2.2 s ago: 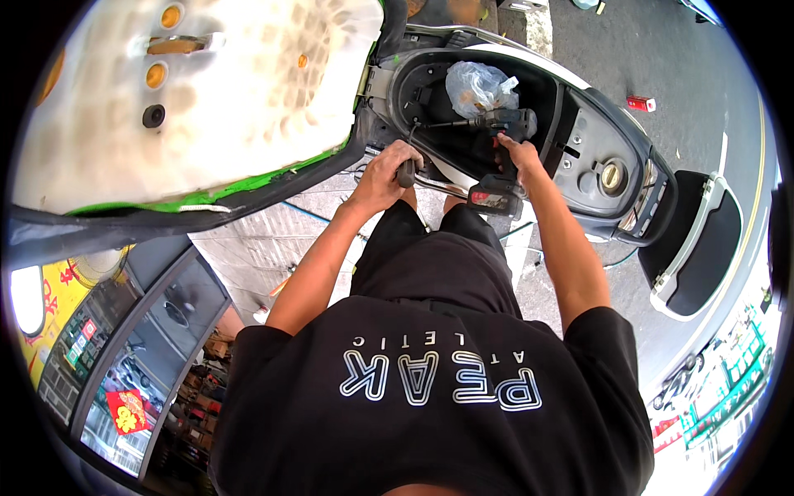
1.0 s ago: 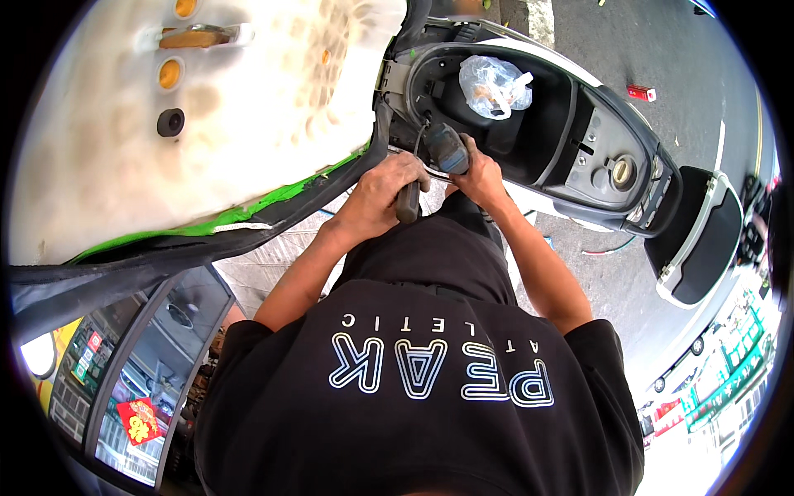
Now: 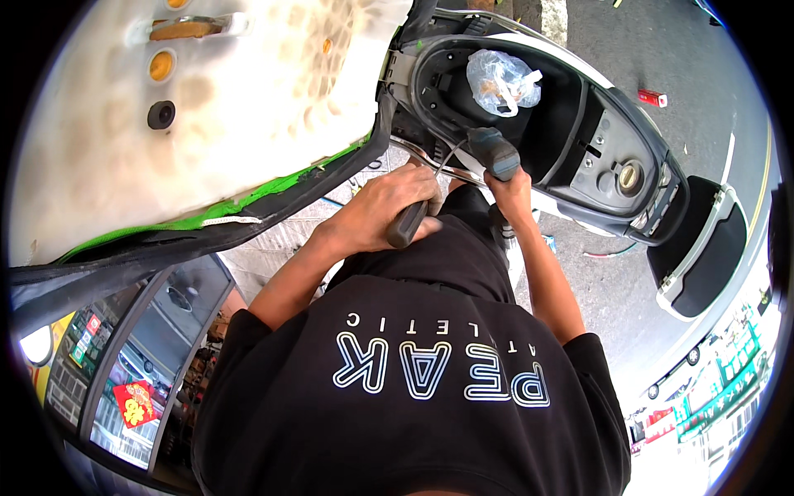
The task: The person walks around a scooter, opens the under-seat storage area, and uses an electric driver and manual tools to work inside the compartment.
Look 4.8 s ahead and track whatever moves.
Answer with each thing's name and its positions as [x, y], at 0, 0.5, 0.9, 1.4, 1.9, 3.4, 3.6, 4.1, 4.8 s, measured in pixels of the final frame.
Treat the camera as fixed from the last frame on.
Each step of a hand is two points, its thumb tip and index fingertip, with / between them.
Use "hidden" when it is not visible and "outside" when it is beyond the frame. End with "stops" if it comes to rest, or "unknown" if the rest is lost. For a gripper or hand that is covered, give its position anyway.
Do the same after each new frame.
cordless impact driver: [496, 159] [522, 154] [517, 137] [625, 177] [636, 163] [633, 178] stops
black-handled wrench: [418, 208] [440, 183] [422, 158] [417, 155] [417, 150] [412, 157] [412, 159] [411, 150] [433, 152]
long socket extension bar: [431, 114] [431, 114] [431, 114] [431, 114] [431, 114] [458, 125] [460, 126] [457, 128] [463, 124]
left hand: [428, 218]/[431, 206] [460, 189]/[449, 182] [450, 167]/[430, 163] [443, 159]/[423, 156] [441, 159]/[423, 156] [434, 163]/[422, 157] [436, 165]/[425, 160] [437, 158]/[421, 152] [452, 161]/[441, 153]
right hand: [487, 175]/[501, 152] [512, 166]/[521, 158] [510, 143]/[515, 139] [636, 161]/[625, 161] [619, 153]/[629, 152] [486, 136]/[488, 141] stops

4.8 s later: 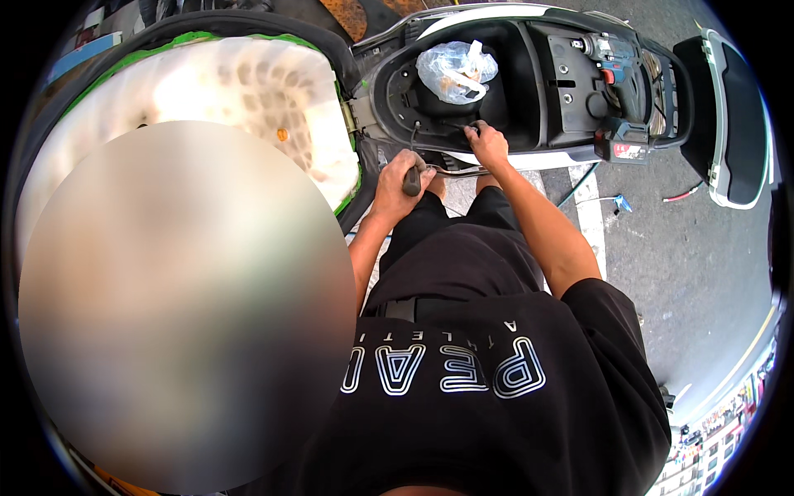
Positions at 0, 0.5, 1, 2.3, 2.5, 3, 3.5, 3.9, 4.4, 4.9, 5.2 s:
black-handled wrench: [412, 171] [397, 161] [398, 167] [374, 213] [380, 214] [388, 216] [387, 220] [386, 259] [409, 176] [410, 154] [416, 159]
long socket extension bar: [447, 126] [448, 126] [445, 128] [449, 120] [449, 120] [449, 120] [449, 120] [471, 113] [459, 124] [461, 102] [406, 69]
left hand: [432, 171]/[419, 169] [418, 158]/[408, 161] [418, 163]/[405, 165] [397, 202]/[384, 207] [403, 203]/[389, 206] [414, 201]/[399, 200] [415, 210]/[399, 210] [414, 246]/[398, 243] [426, 169]/[413, 169] [426, 143]/[413, 143] [431, 149]/[419, 149]
right hand: [467, 128]/[474, 128] [464, 130]/[469, 129] [466, 130]/[471, 129] [455, 92]/[465, 89] [352, 1]/outside [369, 46]/[383, 44] [451, 94]/[456, 97] [482, 110]/[480, 116] [487, 111]/[487, 106] [479, 104]/[486, 98] [425, 68]/[432, 62]

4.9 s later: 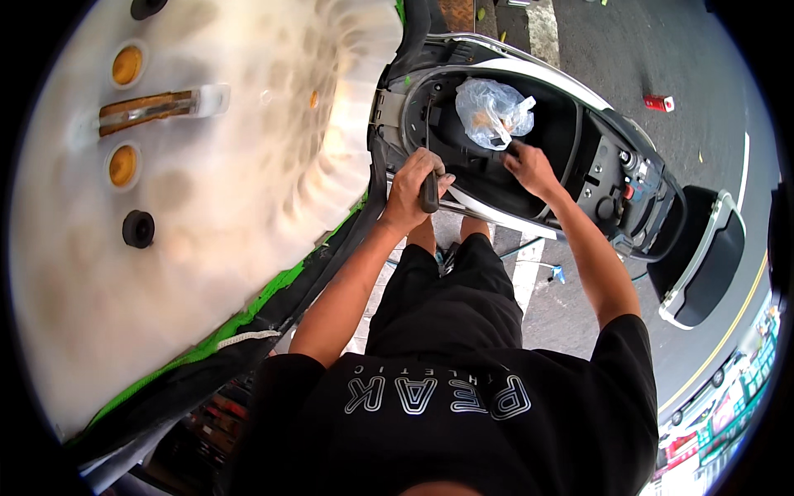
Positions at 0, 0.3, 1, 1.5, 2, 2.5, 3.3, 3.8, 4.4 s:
black-handled wrench: [429, 180] [431, 187] [418, 194] stops
long socket extension bar: [494, 149] [458, 89] [437, 90] hidden hidden hidden [445, 86] stops
left hand: [449, 177]/[438, 171] [451, 185]/[440, 179] [441, 188]/[429, 185] stops
right hand: [503, 156]/[511, 153] [470, 95]/[480, 93] [460, 97]/[460, 97] [454, 105]/[456, 108] [461, 91]/[467, 96] [462, 90]/[471, 97] [458, 90]/[464, 80] [464, 87]/[469, 85] [461, 83]/[464, 77]

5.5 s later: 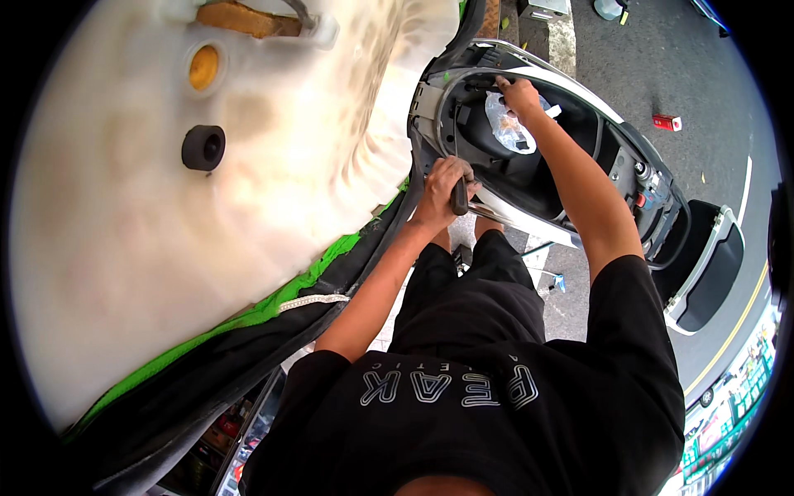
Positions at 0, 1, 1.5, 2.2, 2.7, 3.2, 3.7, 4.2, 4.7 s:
black-handled wrench: [458, 184] [461, 179] [464, 176] [465, 202] [469, 223] [500, 277] [368, 294] [397, 244] [404, 238]
long socket extension bar: [484, 87] [484, 84] [489, 88] [505, 124] [500, 167] [501, 179] [532, 191] [528, 249] [540, 256]
left hand: [476, 185]/[467, 178] [479, 179]/[470, 172] [482, 177]/[472, 171] [482, 203]/[475, 197] [490, 231]/[480, 222] [521, 277]/[514, 268] [391, 295]/[382, 291] [400, 254]/[398, 241] [404, 244]/[402, 233]
right hand: [498, 87]/[499, 86] [498, 77]/[506, 73] [507, 87]/[507, 79] [537, 137]/[532, 134] [531, 171]/[532, 169] [517, 193]/[523, 193] [545, 211]/[541, 216] [547, 267]/[550, 273] [554, 270]/[560, 274]

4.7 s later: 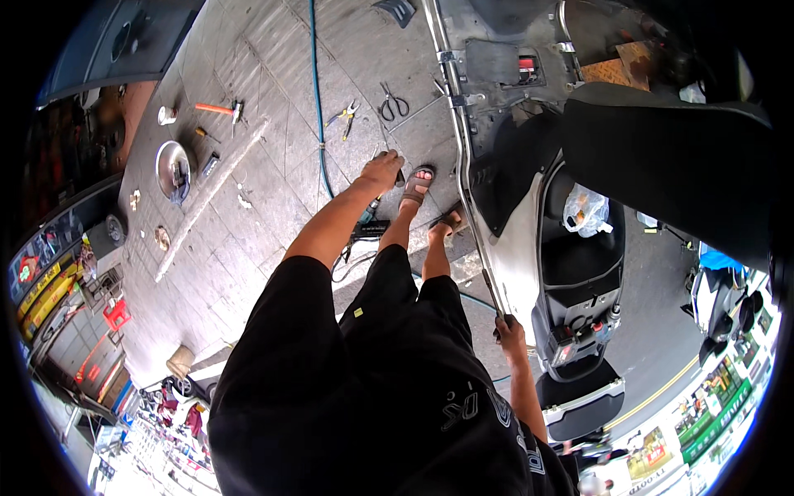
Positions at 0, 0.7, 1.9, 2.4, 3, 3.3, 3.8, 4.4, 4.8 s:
black-handled wrench: [396, 169] [359, 188] hidden hidden hidden hidden hidden hidden hidden
long socket extension bar: [495, 298] [510, 287] [498, 319] [497, 335] [495, 351] [484, 342] [541, 309] [557, 306] [582, 287]
translucent plastic bag with contents: [587, 211] [587, 211] [587, 211] [587, 211] [587, 211] [587, 211] [587, 211] [587, 209] [575, 195]
small metal socket: hidden hidden [468, 208] [492, 223] [519, 241] [563, 199] [539, 301] [573, 281] [602, 265]
left hand: [390, 173]/[398, 163] [363, 194]/[369, 195] [455, 221]/[454, 213] [388, 163]/[386, 152] [510, 251]/[510, 241] [550, 211]/[548, 206] [541, 305]/[537, 299] [577, 219]/[587, 197] [580, 176]/[587, 170]
right hand: [499, 318]/[497, 325] [521, 307]/[521, 312] [497, 320]/[492, 315] [403, 331]/[398, 327] [497, 353]/[494, 347] [487, 343]/[482, 338] [555, 312]/[546, 304] [551, 334]/[542, 325] [571, 308]/[564, 299]

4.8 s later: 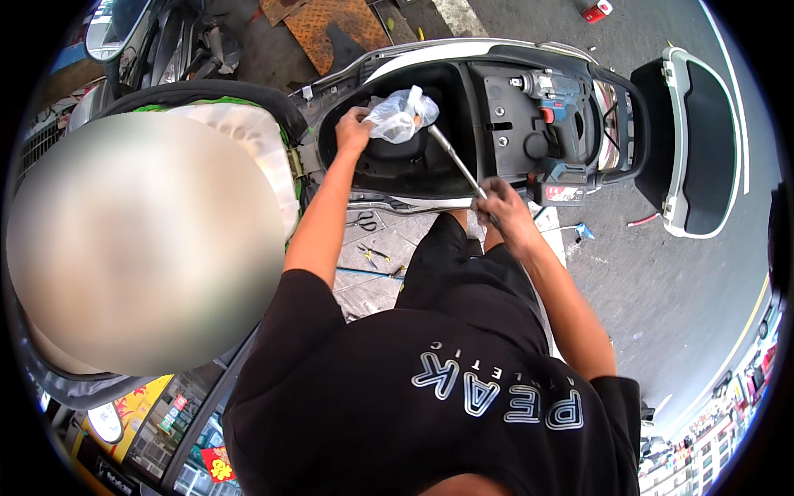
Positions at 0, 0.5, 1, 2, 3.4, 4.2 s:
long socket extension bar: [462, 166] [440, 121] [413, 147] [411, 113] [426, 193] [408, 160]
translucent plastic bag with contents: [401, 115] [397, 159] [396, 182] [392, 171] [411, 121] [411, 121]
small metal socket: [435, 133] [434, 97] [398, 132] [385, 84] [398, 170] [377, 131]
left hand: [372, 123]/[367, 110] [367, 169]/[374, 153] [368, 207]/[378, 173] [353, 201]/[353, 165] [412, 161]/[429, 159] [419, 148]/[428, 149]
right hand: [481, 192]/[477, 189] [419, 148]/[446, 134] [415, 176]/[431, 159] [424, 150]/[425, 143] [452, 211]/[450, 188] [548, 128]/[573, 120]

